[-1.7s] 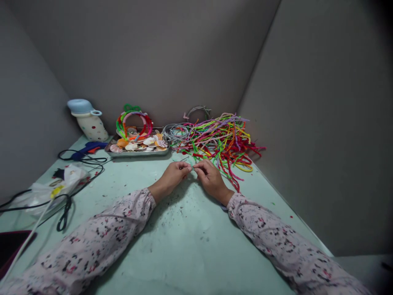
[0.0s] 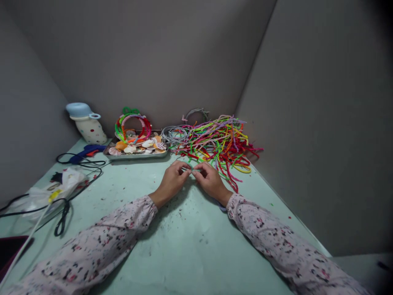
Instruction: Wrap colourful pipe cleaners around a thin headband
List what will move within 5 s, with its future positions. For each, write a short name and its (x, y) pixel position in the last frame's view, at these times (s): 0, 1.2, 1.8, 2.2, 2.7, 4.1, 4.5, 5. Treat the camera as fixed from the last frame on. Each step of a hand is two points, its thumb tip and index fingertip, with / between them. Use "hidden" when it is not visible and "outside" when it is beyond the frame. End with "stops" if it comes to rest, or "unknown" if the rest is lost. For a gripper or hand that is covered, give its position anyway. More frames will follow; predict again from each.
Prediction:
mint green pipe cleaner: (185, 168) (173, 166) (171, 169) (172, 170) (172, 171) (171, 180) (173, 186) (175, 189)

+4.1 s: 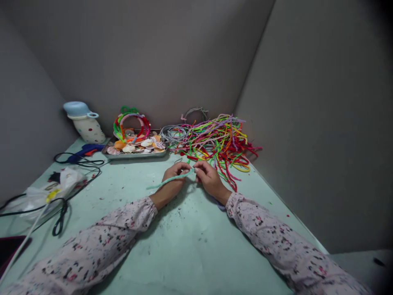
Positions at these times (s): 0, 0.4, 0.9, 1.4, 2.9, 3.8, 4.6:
mint green pipe cleaner: (171, 179) (173, 185) (174, 189) (172, 187) (182, 197) (190, 180) (191, 176)

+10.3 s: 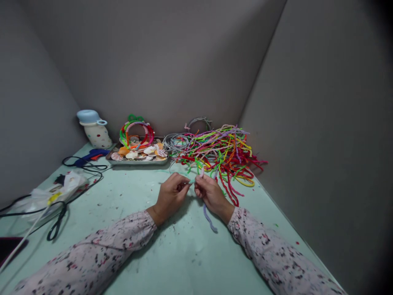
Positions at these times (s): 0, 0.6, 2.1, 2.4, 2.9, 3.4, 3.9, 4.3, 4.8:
mint green pipe cleaner: (187, 180) (182, 170) (181, 171) (181, 171) (181, 170) (181, 169) (183, 172) stops
left hand: (189, 184)/(189, 185) (187, 181)/(184, 173) (189, 179)/(187, 180) (189, 178)/(187, 179) (189, 179)/(187, 179) (188, 178)/(188, 179) (188, 180)/(188, 180) (188, 180)/(189, 180) (185, 175)/(185, 172)

